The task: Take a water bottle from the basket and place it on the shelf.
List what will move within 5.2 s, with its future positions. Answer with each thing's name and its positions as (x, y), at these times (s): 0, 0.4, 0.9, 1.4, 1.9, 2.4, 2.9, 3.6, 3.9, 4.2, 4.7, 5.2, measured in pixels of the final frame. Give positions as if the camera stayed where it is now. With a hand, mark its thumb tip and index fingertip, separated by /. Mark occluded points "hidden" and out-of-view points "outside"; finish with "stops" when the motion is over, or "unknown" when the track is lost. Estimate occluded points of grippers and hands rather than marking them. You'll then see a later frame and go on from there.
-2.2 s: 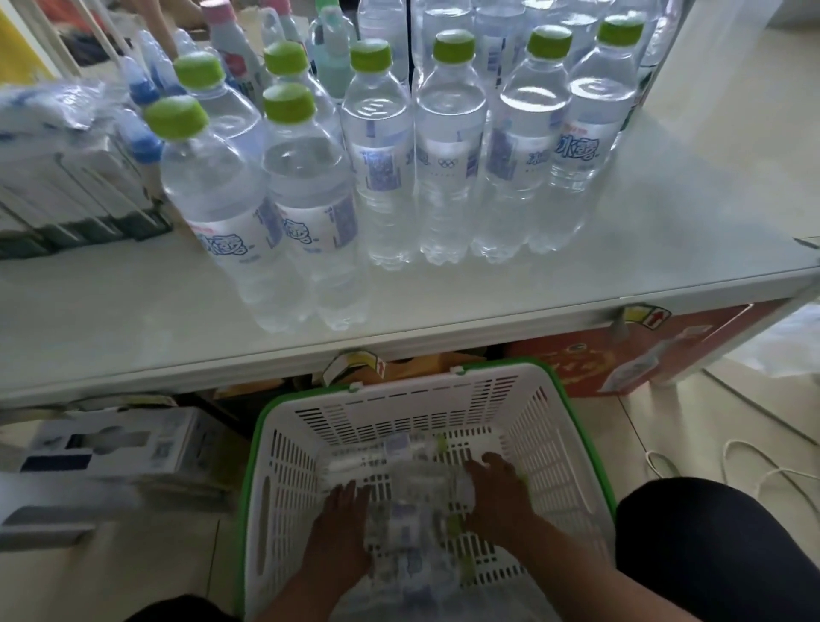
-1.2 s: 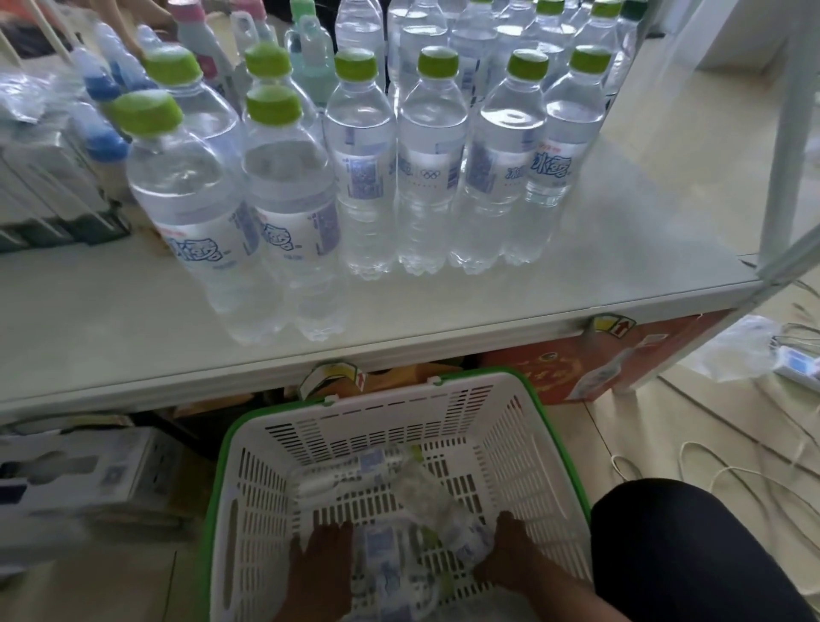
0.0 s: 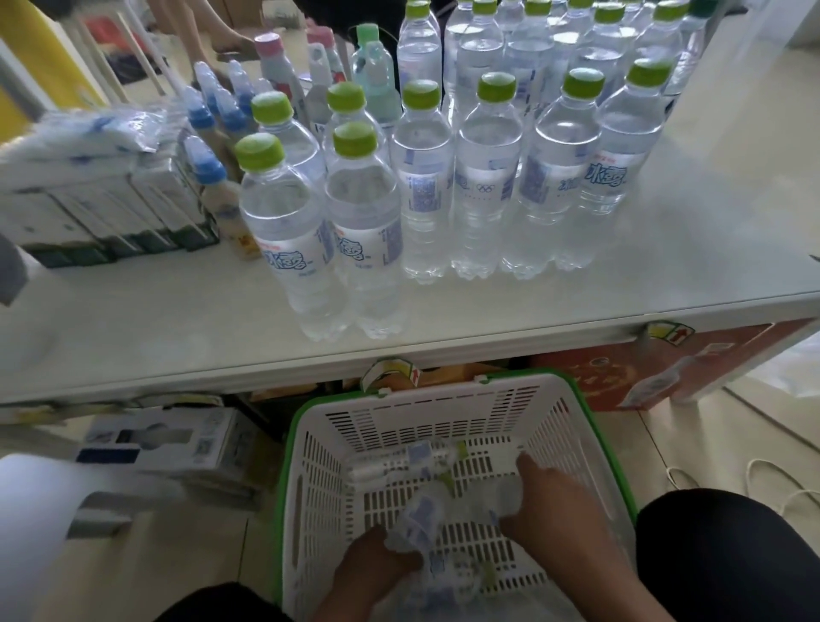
clear water bottle with green cap: (487, 500) (503, 503) (509, 470) (560, 325) (563, 182) (520, 220) (520, 220) (507, 215) stops
clear water bottle with green cap: (418, 519) (425, 484) (436, 485) (451, 362) (447, 242) (440, 247) (439, 236) stops
clear water bottle with green cap: (405, 463) (405, 463) (405, 463) (405, 463) (405, 463) (405, 463) (405, 463) (405, 463) (405, 463) (405, 463) (405, 463) (411, 493)
left hand: (395, 572)/(378, 549) (442, 520)/(420, 505) (469, 533)/(427, 471) (484, 409)/(438, 352) (484, 281)/(428, 256) (471, 289)/(418, 259) (471, 293)/(412, 268) (457, 314)/(412, 280) (409, 432)/(403, 413) (408, 610)/(392, 528) (423, 585)/(415, 547) (399, 574)/(405, 540)
right hand: (497, 515)/(513, 468) (490, 522)/(509, 471) (488, 470)/(519, 427) (527, 297)/(560, 251) (516, 160)/(579, 64) (487, 220)/(528, 139) (494, 237)/(524, 143) (487, 229)/(513, 179) (511, 261)/(557, 227) (502, 474)/(505, 469) (452, 496)/(460, 439) (484, 532)/(476, 559)

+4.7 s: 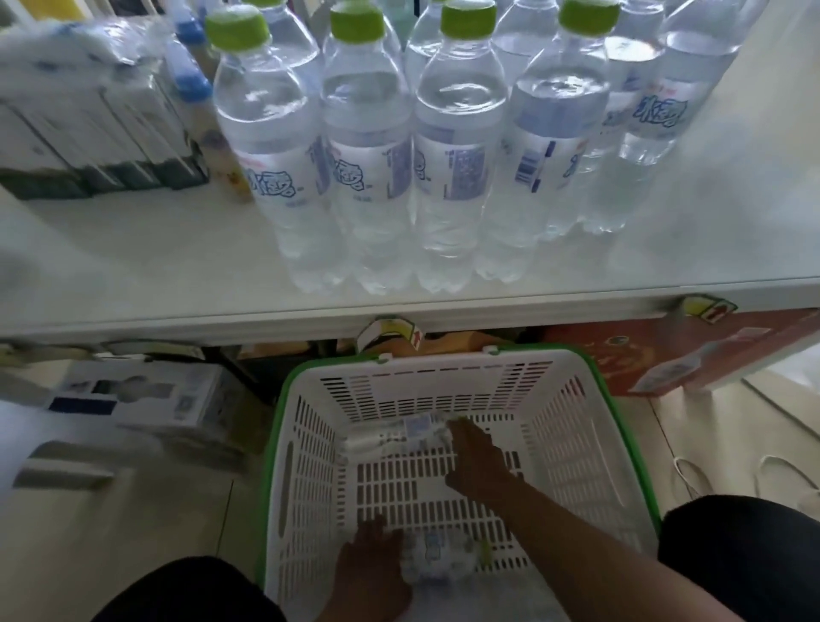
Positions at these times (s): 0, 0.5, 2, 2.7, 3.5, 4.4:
clear water bottle with green cap: (400, 436) (403, 470) (504, 444) outside outside outside
clear water bottle with green cap: (436, 554) (430, 541) (424, 490) (575, 378) (715, 156) (652, 152)
left hand: (410, 560)/(404, 520) (386, 547)/(394, 512) (439, 524)/(400, 462) (527, 447)/(494, 367) (667, 232)/(609, 175) (630, 261)/(584, 173)
right hand: (446, 471)/(458, 414) (477, 510)/(467, 537) (489, 450)/(509, 408) (659, 317)/(733, 230) outside (749, 50)/(771, 18)

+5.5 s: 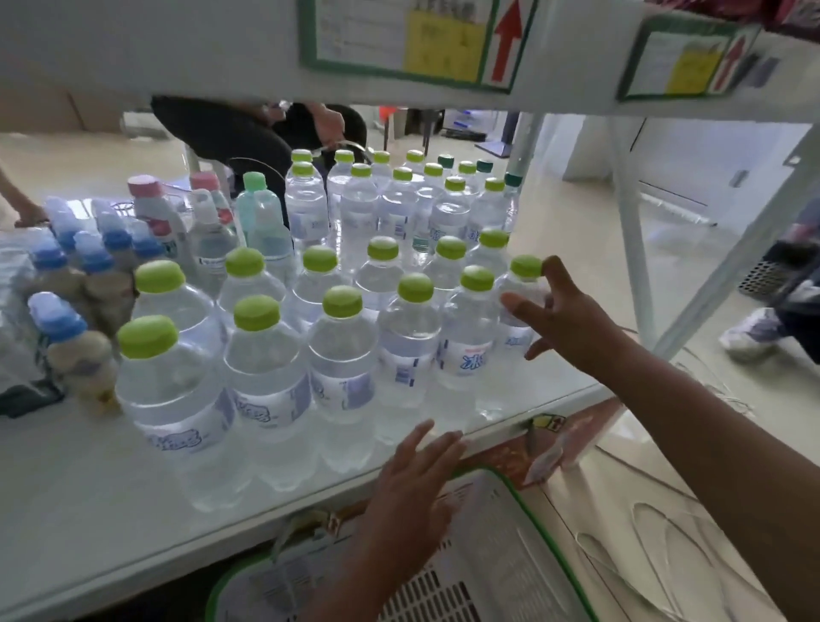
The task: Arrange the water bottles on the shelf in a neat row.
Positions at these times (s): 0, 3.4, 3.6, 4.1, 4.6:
left hand: (458, 491)/(471, 432) (257, 508)/(219, 410) (255, 510)/(213, 407) unknown
right hand: (500, 294)/(520, 279) (508, 247)/(505, 228) (502, 310)/(512, 255) unknown

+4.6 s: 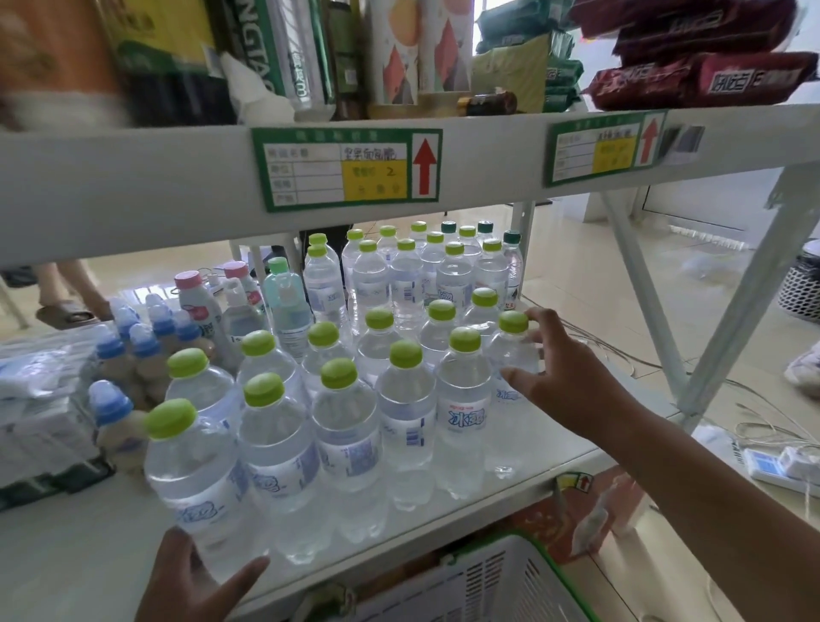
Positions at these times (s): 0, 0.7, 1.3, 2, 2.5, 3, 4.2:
clear water bottle with green cap: (463, 413) (458, 414) (433, 413) stops

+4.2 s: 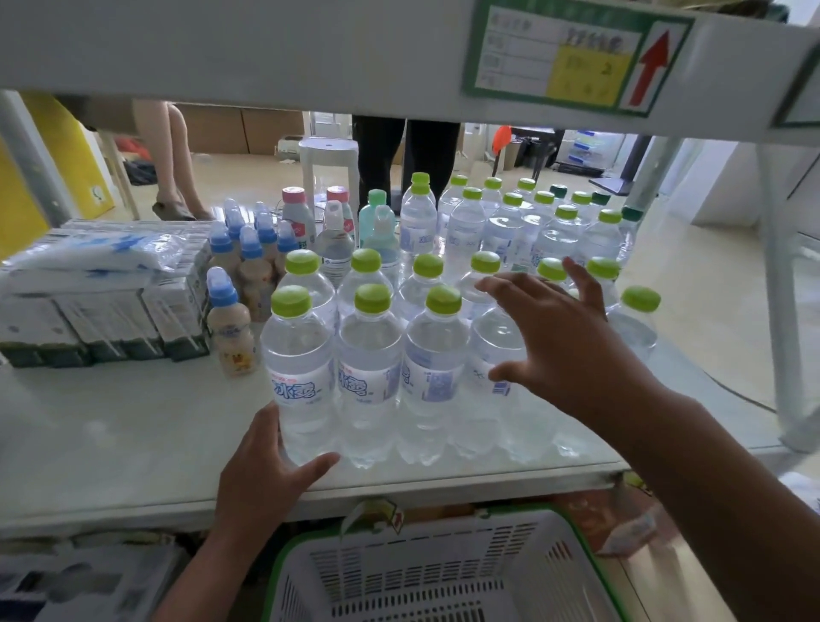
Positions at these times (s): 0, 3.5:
left hand: (338, 458)/(290, 434) (336, 447)/(309, 373)
right hand: (486, 379)/(473, 281) (540, 266)/(547, 243)

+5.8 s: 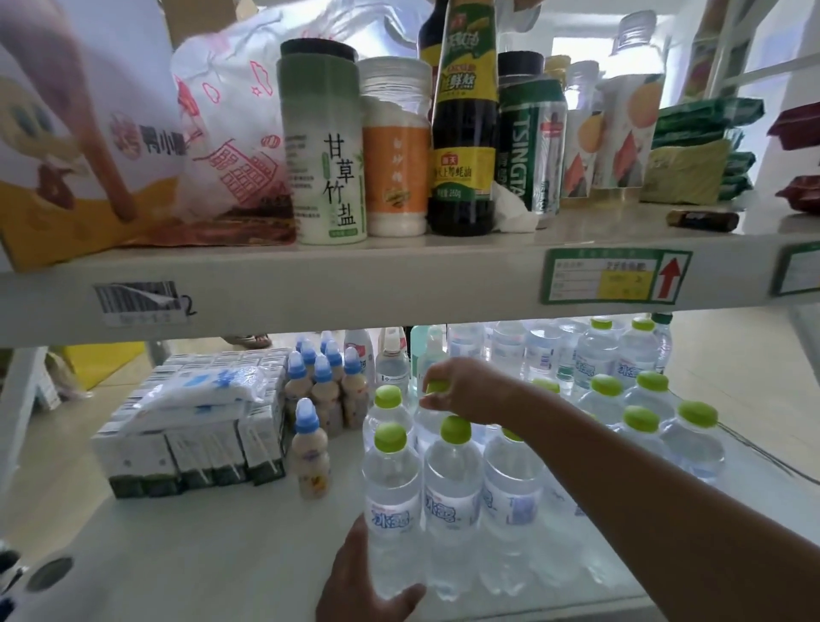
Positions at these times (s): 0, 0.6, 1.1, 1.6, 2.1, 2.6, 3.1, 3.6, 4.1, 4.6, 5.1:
left hand: (431, 577)/(378, 492) (427, 594)/(373, 502) (430, 592)/(375, 512) (429, 591)/(358, 504) (426, 586)/(372, 513) (426, 592)/(373, 507) (432, 602)/(395, 500) (429, 606)/(394, 511) (430, 603)/(398, 521) (429, 601)/(393, 516) (425, 596)/(377, 536)
right hand: (419, 401)/(425, 390) (379, 396)/(388, 369) (376, 409)/(382, 396) (439, 361)/(439, 330) (559, 449)/(544, 426) (600, 427)/(605, 381) (632, 427)/(655, 385) (627, 430)/(636, 411) (612, 433)/(633, 415) (620, 427)/(632, 412) (625, 417)/(643, 411)

